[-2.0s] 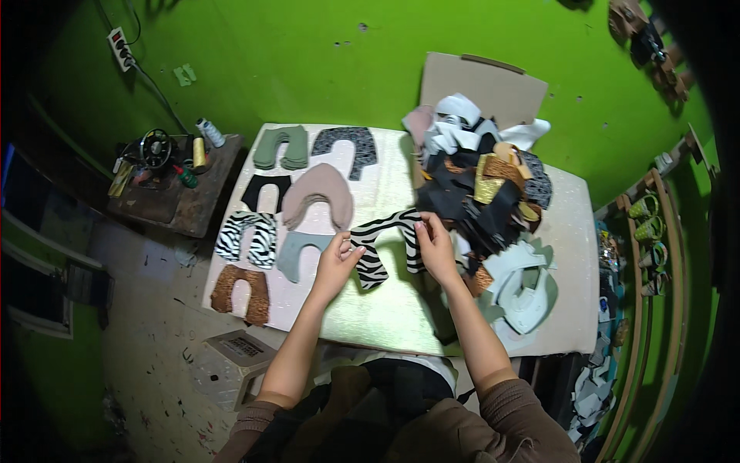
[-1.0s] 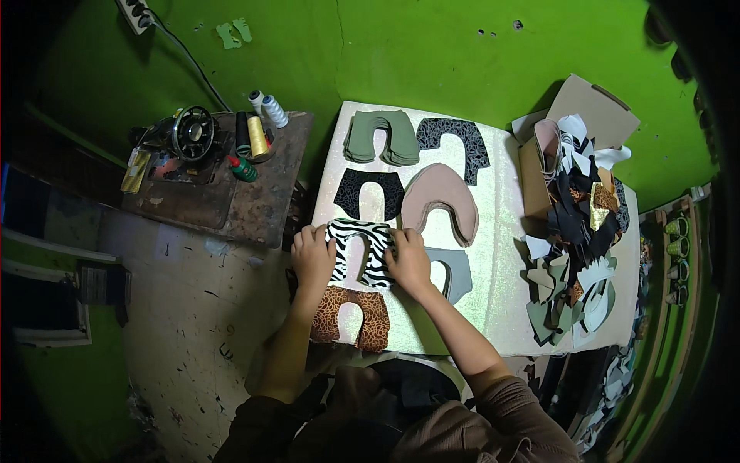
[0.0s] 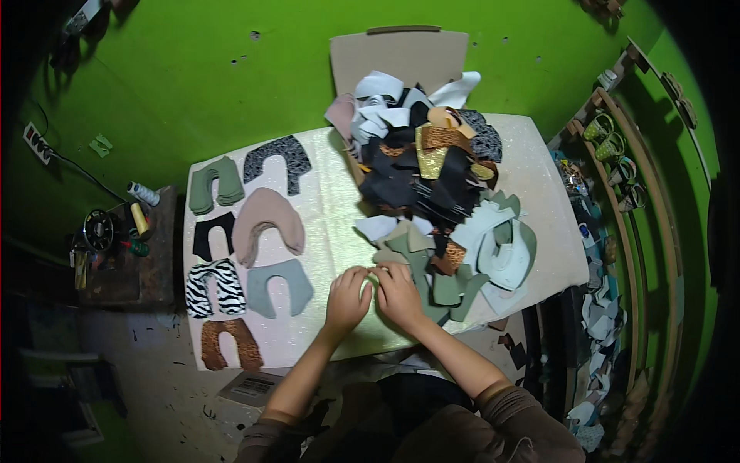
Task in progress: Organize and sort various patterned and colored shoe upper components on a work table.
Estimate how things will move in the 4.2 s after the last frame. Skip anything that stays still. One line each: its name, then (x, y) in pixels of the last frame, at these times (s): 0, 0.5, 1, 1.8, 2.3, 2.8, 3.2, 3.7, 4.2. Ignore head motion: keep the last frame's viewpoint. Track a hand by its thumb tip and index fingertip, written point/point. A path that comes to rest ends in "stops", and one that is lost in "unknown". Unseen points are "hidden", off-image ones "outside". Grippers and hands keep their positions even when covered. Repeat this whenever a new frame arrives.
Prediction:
olive green shoe upper pieces: (404, 241) (414, 256) (428, 232) (375, 274) (400, 268) (395, 263) (401, 278) (350, 273) (232, 220)
left hand: (369, 285)/(366, 270) (400, 247)/(395, 240) (404, 247)/(398, 247) (356, 258)/(360, 244) (363, 246)/(378, 244) (373, 248)/(376, 242) (357, 237)/(378, 239) (355, 258)/(358, 253) (221, 221)/(226, 218)
right hand: (383, 287)/(374, 269) (410, 258)/(417, 236) (434, 211)/(430, 205) (427, 256)/(421, 250) (404, 292)/(383, 272) (418, 249)/(412, 240) (421, 272)/(410, 265) (374, 260)/(363, 244) (266, 232)/(257, 223)

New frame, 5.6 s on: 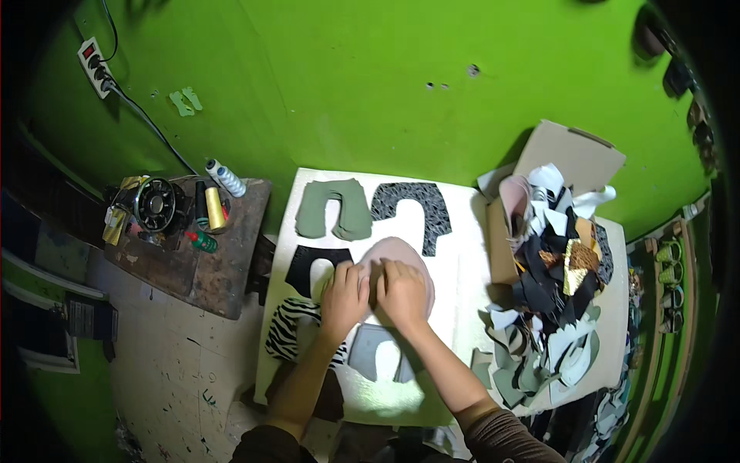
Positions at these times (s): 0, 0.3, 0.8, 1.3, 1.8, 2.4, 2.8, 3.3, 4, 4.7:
olive green shoe upper pieces: (481, 367) (481, 367) (475, 372) (499, 377) (479, 382) (450, 384) (467, 381) (488, 385) (448, 370) (428, 373)
left hand: (364, 280)/(361, 267) (436, 347)/(434, 345) (469, 358)/(476, 347) (488, 372)/(493, 364) (473, 378)/(475, 361) (455, 372)/(457, 355) (468, 362)/(469, 354) (493, 362)/(494, 357) (446, 351)/(447, 340) (424, 357)/(424, 345)
right hand: (384, 274)/(384, 263) (448, 353)/(447, 347) (502, 377)/(500, 371) (500, 381)/(504, 367) (482, 390)/(480, 374) (515, 373)/(514, 360) (522, 371)/(516, 355) (546, 360)/(547, 353) (481, 355)/(474, 344) (482, 352)/(477, 345)

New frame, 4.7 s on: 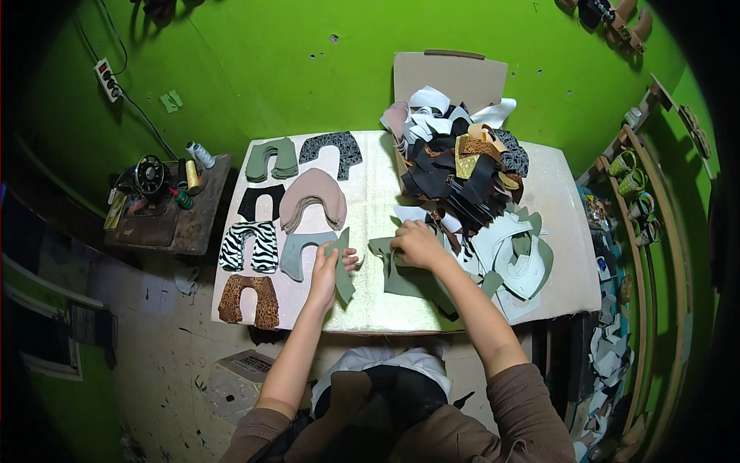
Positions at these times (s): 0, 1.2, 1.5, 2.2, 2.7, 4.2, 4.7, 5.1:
olive green shoe upper pieces: (341, 264) (370, 270) (374, 280) (370, 272) (368, 266) (360, 258) (377, 268) (378, 249)
left hand: (335, 248)/(338, 243) (356, 248)/(375, 246) (360, 247)/(379, 244) (357, 240)/(377, 240) (372, 247)/(382, 252) (351, 234)/(362, 235) (374, 247)/(386, 248) (375, 243)/(376, 247)
right hand: (401, 254)/(396, 249) (397, 252)/(394, 237) (380, 266)/(379, 249) (387, 271)/(377, 261) (386, 252)/(389, 239) (377, 267)/(377, 261) (394, 244)/(393, 246) (389, 253)/(375, 229)

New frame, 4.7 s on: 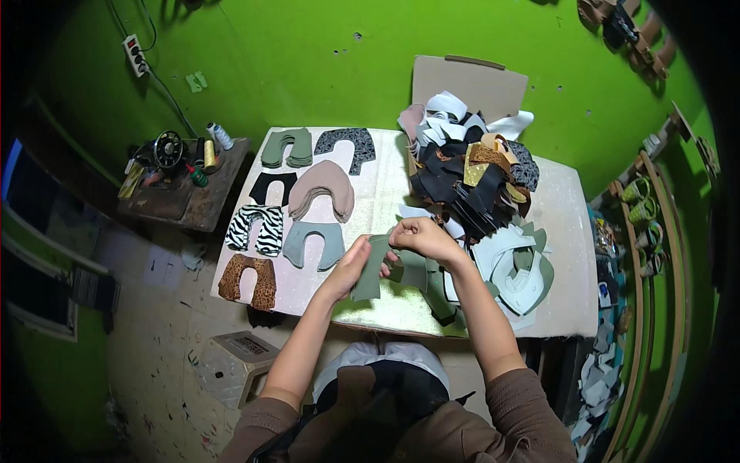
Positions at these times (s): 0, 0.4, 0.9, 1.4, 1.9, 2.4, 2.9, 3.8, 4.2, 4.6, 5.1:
olive green shoe upper pieces: (372, 263) (377, 241) (317, 197) (276, 177) (270, 170) (268, 167) (271, 171) (286, 140) stops
left hand: (371, 242)/(384, 245) (373, 239)/(374, 242) (298, 194)/(308, 197) (265, 182)/(278, 179) (266, 180)/(275, 178) (271, 173)/(275, 173) (275, 174)/(281, 177) (280, 150)/(277, 143) (291, 155)/(291, 138) (287, 151)/(282, 143) (286, 140)/(284, 137)
right hand: (392, 242)/(391, 244) (386, 249)/(374, 225) (346, 213)/(335, 212) (293, 191)/(297, 178) (288, 175)/(295, 167) (290, 173)/(293, 169) (287, 176)/(287, 176) (308, 145)/(314, 138) (297, 152)/(298, 138) (294, 152)/(301, 142) (307, 137)/(313, 130)

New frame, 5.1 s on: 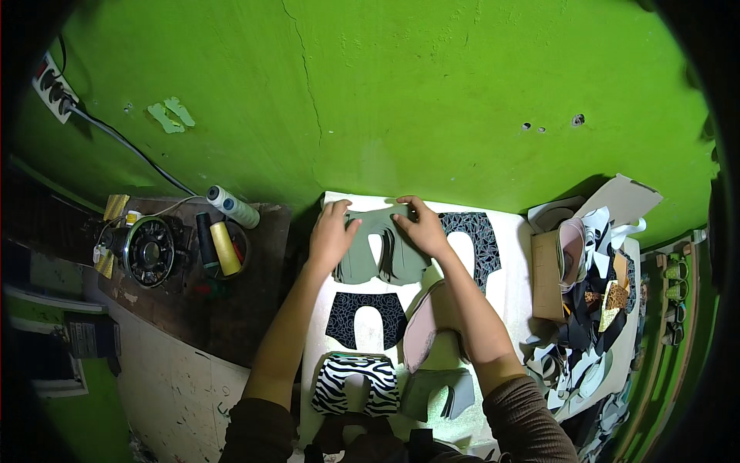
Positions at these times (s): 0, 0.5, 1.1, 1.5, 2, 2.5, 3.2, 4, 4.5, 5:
olive green shoe upper pieces: (525, 388) (525, 388) (525, 388) (525, 388) (522, 388) (552, 410) (523, 412) (512, 421) (503, 442) (541, 413)
left hand: (359, 220)/(352, 210) (370, 248)/(369, 219) (395, 305)/(392, 281) (479, 380)/(481, 364) (503, 383)/(496, 377) (540, 407)/(539, 399) (513, 406)/(510, 393) (505, 413)/(505, 406) (499, 430)/(498, 423) (538, 411)/(530, 398)
right hand: (397, 217)/(402, 202) (380, 251)/(390, 225) (412, 312)/(410, 288) (487, 378)/(485, 369) (532, 387)/(527, 384) (548, 402)/(544, 391) (535, 394)/(534, 384) (527, 405)/(528, 403) (560, 402)/(560, 392) (542, 411)/(544, 399)

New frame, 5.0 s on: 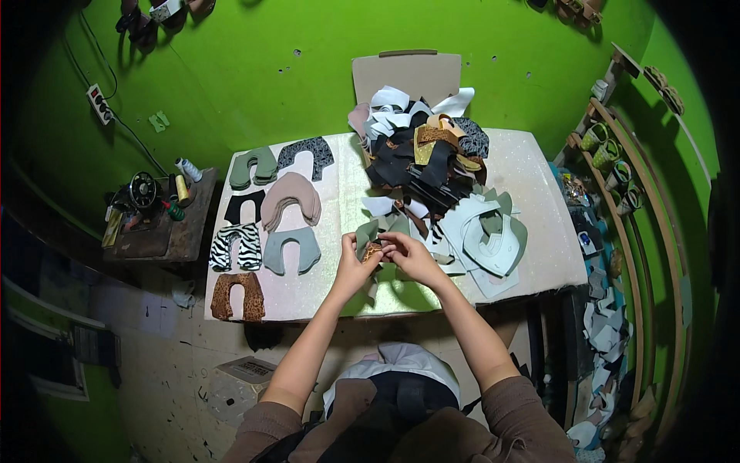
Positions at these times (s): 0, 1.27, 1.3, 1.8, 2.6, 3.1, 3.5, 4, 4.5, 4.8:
olive green shoe upper pieces: (365, 237) (376, 200) (377, 198) (363, 217) (370, 219) (366, 215) (372, 207) (367, 192) (365, 195) (361, 195)
brown leopard-print shoe upper: (372, 251) (400, 239) stops
left hand: (381, 251)/(362, 235) (335, 198)/(350, 199) (335, 198)/(352, 197) (365, 206)/(362, 199) (346, 202)/(372, 203) (342, 199)/(368, 200) (373, 207)/(377, 207) (347, 188)/(354, 188) (336, 189)/(362, 187) (328, 191)/(353, 185)
right hand: (389, 254)/(381, 236) (395, 184)/(380, 173) (394, 182)/(379, 170) (386, 202)/(382, 185) (384, 206)/(388, 203) (382, 204)/(387, 200) (389, 206)/(385, 193) (392, 208)/(388, 202) (396, 193)/(393, 194) (394, 196)/(389, 188)

